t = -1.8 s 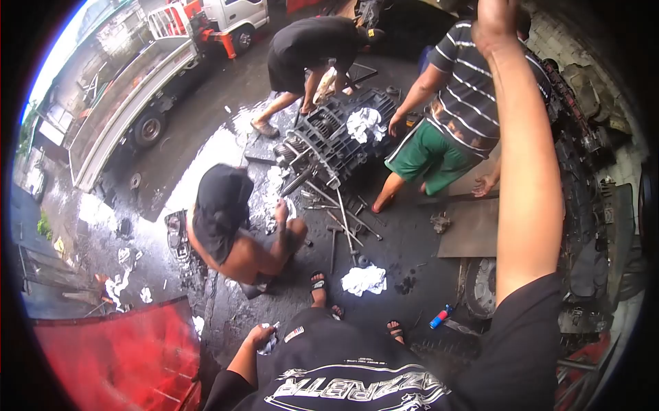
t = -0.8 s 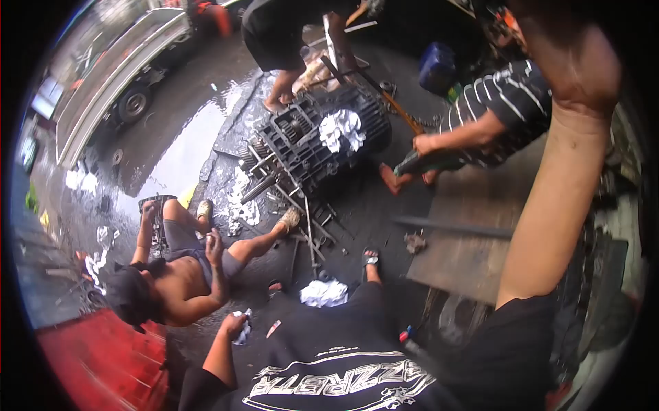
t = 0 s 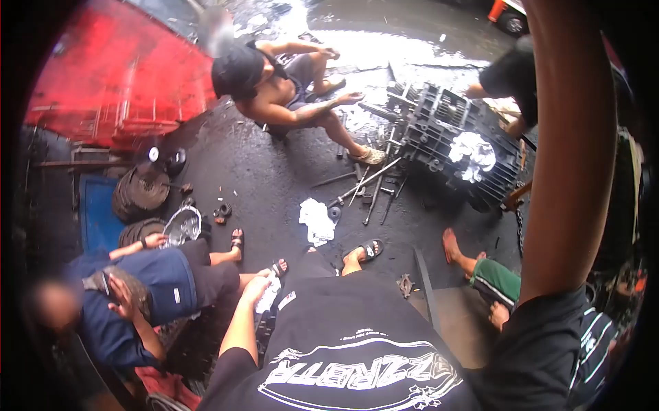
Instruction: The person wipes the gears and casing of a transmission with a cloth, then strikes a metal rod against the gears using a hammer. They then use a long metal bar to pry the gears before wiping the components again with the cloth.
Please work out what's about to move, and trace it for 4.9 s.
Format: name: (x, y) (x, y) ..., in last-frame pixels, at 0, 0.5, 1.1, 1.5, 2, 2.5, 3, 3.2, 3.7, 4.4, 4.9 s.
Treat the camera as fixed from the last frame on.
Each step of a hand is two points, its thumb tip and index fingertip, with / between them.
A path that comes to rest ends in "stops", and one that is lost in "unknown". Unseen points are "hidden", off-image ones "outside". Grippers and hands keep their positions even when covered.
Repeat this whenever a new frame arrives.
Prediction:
small crumpled white cloth: (268, 294) (270, 307) (279, 303) (275, 336) (342, 346) (424, 316) (422, 302) (423, 286) (386, 313) (381, 278) (372, 309)
left hand: (271, 284)/(275, 284) (272, 300)/(271, 299) (273, 313)/(282, 293) (278, 353)/(277, 324) (343, 341)/(354, 333) (297, 287)/(289, 272) (286, 289)/(284, 283) (285, 277)/(284, 271) (259, 259)/(258, 256) (256, 245)/(258, 242) (253, 245)/(253, 242)

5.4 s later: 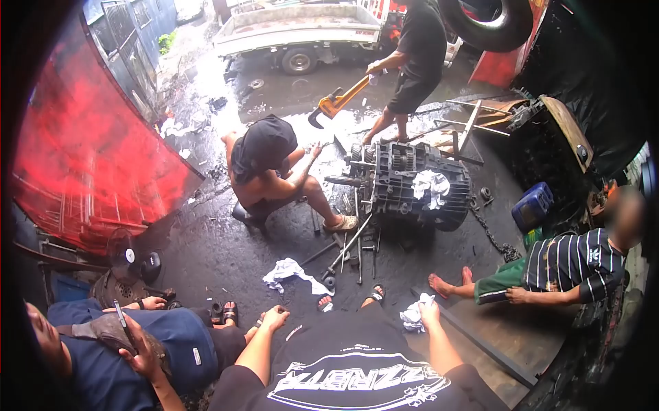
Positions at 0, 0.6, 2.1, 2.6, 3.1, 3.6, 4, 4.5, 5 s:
small crumpled white cloth: (415, 314) (416, 323) (416, 325) (415, 323) (418, 333) (419, 337) (417, 331) (419, 317) (418, 319)
left hand: (288, 313)/(286, 311) (289, 317)/(287, 316) outside (400, 397)/(407, 401) (409, 379)/(436, 395) (392, 358)/(438, 384) (377, 365)/(414, 386) (359, 298)/(357, 290) (285, 322)/(282, 322)
right hand: (419, 304)/(423, 300) (420, 313)/(423, 309) (420, 316)/(425, 312) (418, 313)/(425, 312) (423, 323)/(426, 321) (425, 325)/(426, 324) (421, 319)/(428, 320) (424, 308)/(427, 305) (422, 310)/(426, 305)

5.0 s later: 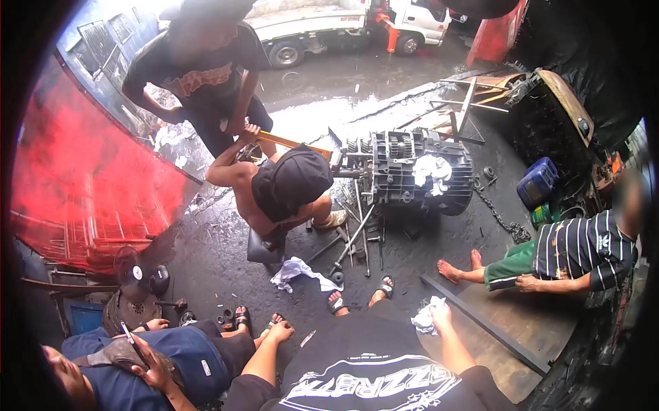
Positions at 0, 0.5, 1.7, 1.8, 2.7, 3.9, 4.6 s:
small crumpled white cloth: (426, 316) (427, 320) (424, 321) (423, 320) (422, 323) (457, 289) (445, 283)
left hand: (294, 328)/(290, 328) (309, 314)/(307, 312) (301, 318)/(299, 317) (301, 319)/(299, 318) (304, 324)/(302, 323) (339, 322)/(334, 321) (321, 319)/(317, 317)
right hand: (430, 308)/(434, 301) (430, 311)/(435, 305) (427, 312)/(433, 306) (428, 313)/(433, 307) (426, 315)/(430, 311) (460, 278)/(461, 279) (446, 277)/(453, 274)

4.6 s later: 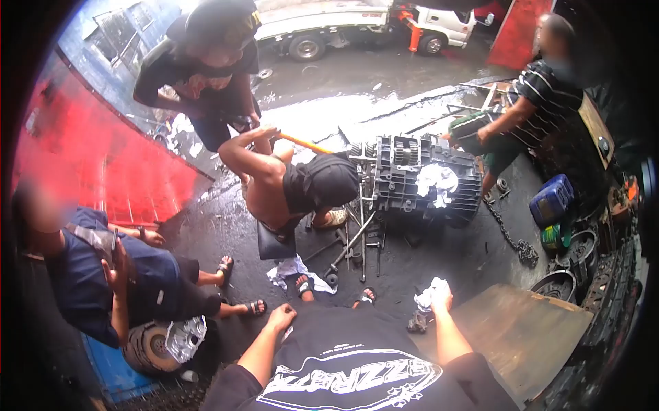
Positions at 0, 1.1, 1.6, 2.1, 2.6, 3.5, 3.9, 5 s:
small crumpled white cloth: (429, 295) (364, 312) (374, 245) outside outside outside outside (476, 168)
left hand: (294, 314)/(292, 312) (255, 283)/(256, 284) (234, 276)/(232, 271) (275, 146)/(282, 138) (292, 169)/(297, 165) (274, 328)/(273, 329) (315, 231)/(317, 227) (449, 158)/(446, 147)
right hand: (431, 289)/(440, 286) (368, 299)/(375, 299) (388, 238)/(386, 233) unknown

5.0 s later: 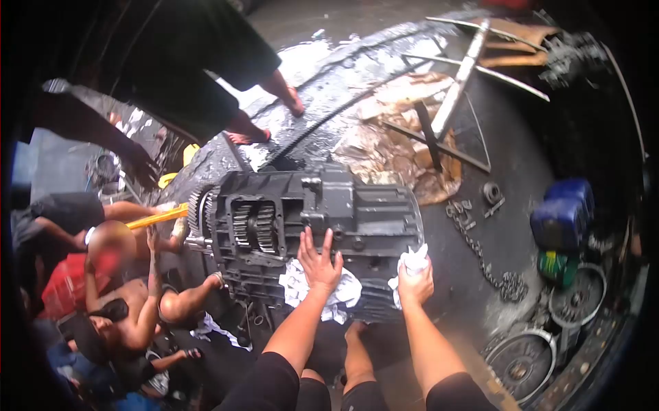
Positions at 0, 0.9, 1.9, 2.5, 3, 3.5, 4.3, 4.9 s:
small crumpled white cloth: (411, 267) (402, 268) (400, 262) (397, 267) (403, 267) stops
left hand: (338, 254)/(330, 231) (291, 281)/(286, 295) (295, 282)/(287, 296) (295, 282)/(285, 295) (289, 284)/(290, 297) stops
right hand: (403, 263)/(427, 255) (404, 261)/(417, 258) (401, 218)/(418, 220) (402, 219)/(418, 221) (407, 223)/(422, 225) (407, 228)/(420, 231) stops

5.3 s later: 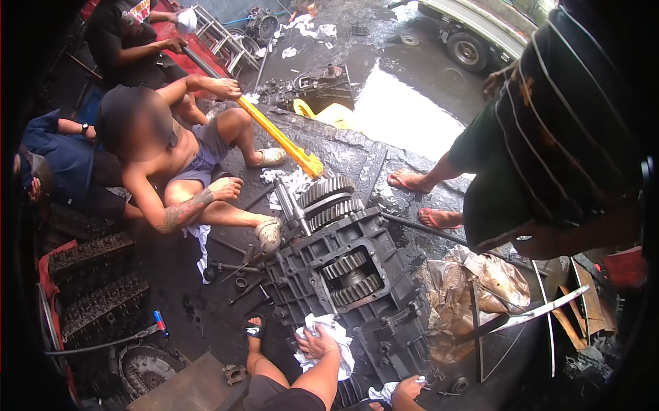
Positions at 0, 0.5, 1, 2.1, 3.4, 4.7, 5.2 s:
small crumpled white cloth: (385, 393) (386, 391) (387, 392) (385, 392) (386, 392) (383, 395) (408, 396)
right hand: (418, 377)/(423, 384) (419, 377)/(420, 383) (418, 376)/(421, 383) (419, 376)/(421, 383) (419, 376)/(421, 382) (380, 393)/(402, 391) (406, 394)/(419, 394)

